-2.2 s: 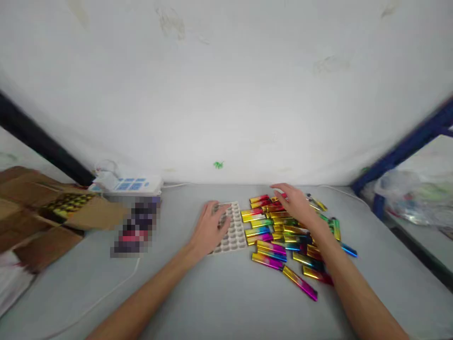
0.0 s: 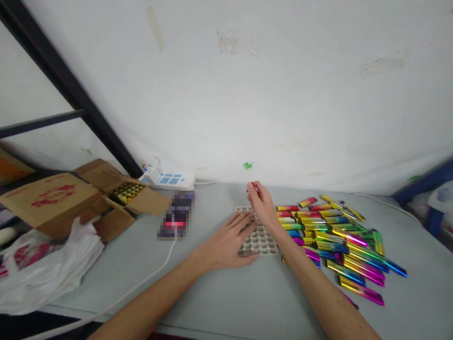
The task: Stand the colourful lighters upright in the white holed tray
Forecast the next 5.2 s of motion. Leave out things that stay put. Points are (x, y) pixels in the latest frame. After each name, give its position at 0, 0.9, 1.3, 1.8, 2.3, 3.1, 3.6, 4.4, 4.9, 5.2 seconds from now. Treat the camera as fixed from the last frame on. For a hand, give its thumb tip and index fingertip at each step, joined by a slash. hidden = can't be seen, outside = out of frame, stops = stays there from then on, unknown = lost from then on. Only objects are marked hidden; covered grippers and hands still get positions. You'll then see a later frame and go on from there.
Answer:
red and gold lighter: (254, 187) (263, 198) (260, 194) (239, 200) (240, 206) (243, 200) stops
red and gold lighter: (287, 208) (287, 208) (287, 208) (287, 208) (287, 208) (285, 205) (266, 201) (268, 211) (259, 201) (251, 201)
right hand: (247, 183)/(247, 195) (252, 195)/(259, 207) (252, 193)/(251, 196) (236, 201)/(235, 198) (239, 207)/(235, 197) (289, 209)/(290, 207) (270, 189)/(266, 194) (257, 205)/(263, 219) (255, 203)/(253, 202) (248, 200)/(248, 200)

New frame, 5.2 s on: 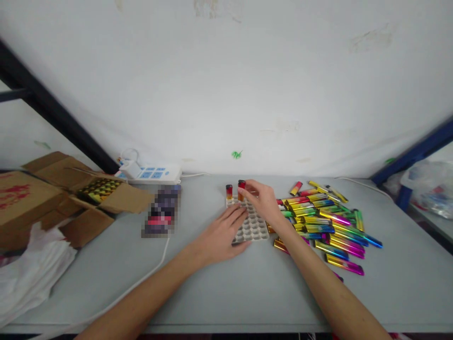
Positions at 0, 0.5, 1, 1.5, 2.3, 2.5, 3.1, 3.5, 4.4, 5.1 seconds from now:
red and gold lighter: (241, 191) (231, 197) (231, 197) (234, 189) stops
red and gold lighter: (279, 202) (279, 202) (279, 202) (272, 202) (265, 189) (259, 191) (263, 196) (255, 190) (235, 196) (234, 193)
left hand: (250, 243)/(251, 214) (250, 242)/(252, 215) (250, 242)/(252, 215) (248, 241)/(250, 214) (250, 234)/(253, 208) stops
right hand: (238, 190)/(238, 190) (229, 198)/(229, 197) (229, 200)/(230, 193) (272, 198)/(271, 197) (265, 182)/(263, 185) (254, 184)/(252, 186) (251, 191)/(257, 205) (247, 191)/(247, 193) (234, 195)/(236, 195) (295, 181)/(303, 179)

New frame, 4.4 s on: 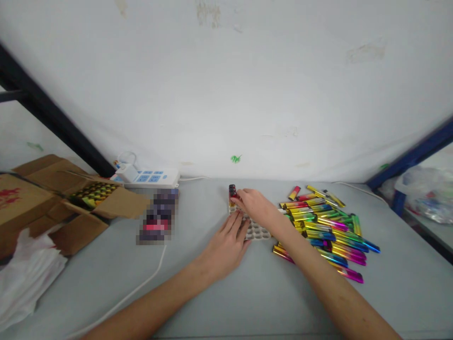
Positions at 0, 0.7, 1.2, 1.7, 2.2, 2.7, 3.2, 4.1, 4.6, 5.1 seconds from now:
red and gold lighter: (294, 193) (294, 193) (271, 187) (256, 203) (254, 203) (243, 199) (235, 203) stops
red and gold lighter: hidden hidden hidden hidden hidden hidden hidden (292, 200) (285, 187) (247, 200)
right hand: (232, 199)/(234, 200) (293, 186)/(301, 184) (264, 182)/(264, 190) (250, 190)/(254, 210) (250, 189)/(248, 209) (240, 197)/(243, 199) (233, 205)/(232, 206) (294, 204)/(293, 203) (281, 184)/(279, 185) (236, 196)/(241, 209)

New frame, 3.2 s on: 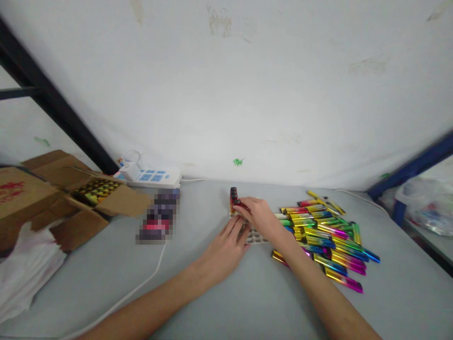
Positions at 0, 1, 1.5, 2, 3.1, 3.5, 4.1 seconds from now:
red and gold lighter: hidden (293, 205) (289, 192) (249, 202) (246, 208) (238, 210) (234, 207)
left hand: (249, 243)/(251, 225) (247, 242)/(248, 224) (247, 242)/(249, 225) (248, 244)/(250, 226) (248, 243)/(251, 225) (245, 246)/(254, 234) (244, 244)/(254, 235)
right hand: (233, 207)/(233, 209) (294, 209)/(293, 208) (283, 189)/(280, 189) (238, 198)/(242, 212) (240, 204)/(241, 208) (235, 207)/(235, 210) (256, 205)/(255, 206)

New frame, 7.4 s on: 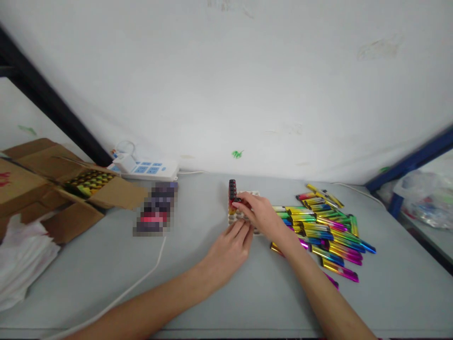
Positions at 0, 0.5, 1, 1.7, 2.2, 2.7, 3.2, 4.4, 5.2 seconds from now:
red and gold lighter: (306, 196) (306, 196) (301, 189) (294, 180) (267, 191) (261, 200) (260, 198) (233, 211) (232, 210)
left hand: (245, 238)/(253, 226) (240, 237)/(251, 226) (236, 235)/(251, 225) (237, 233)/(250, 226) (241, 236)/(251, 227) (252, 243)/(256, 233) (256, 248)/(258, 237) (254, 250)/(256, 243) (254, 247)/(255, 239)
right hand: (233, 204)/(232, 203) (228, 206)/(232, 204) (287, 193)/(284, 192) (288, 184)/(288, 183) (267, 177)/(258, 192) (257, 192)/(261, 207) (258, 186)/(251, 194) (229, 212)/(230, 208) (319, 223)/(320, 208)

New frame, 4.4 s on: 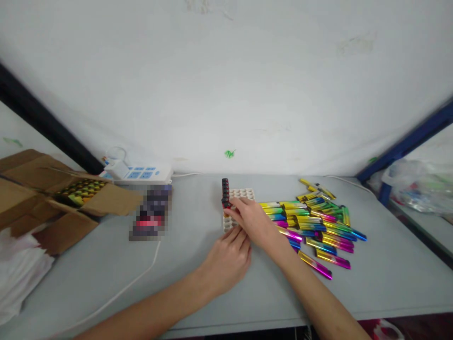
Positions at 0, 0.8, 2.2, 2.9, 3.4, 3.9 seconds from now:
right hand: (224, 211)/(226, 207) (312, 216)/(313, 202) (293, 249)/(293, 227) (309, 201)/(303, 193) (327, 200)/(321, 198) (315, 204)/(317, 202)

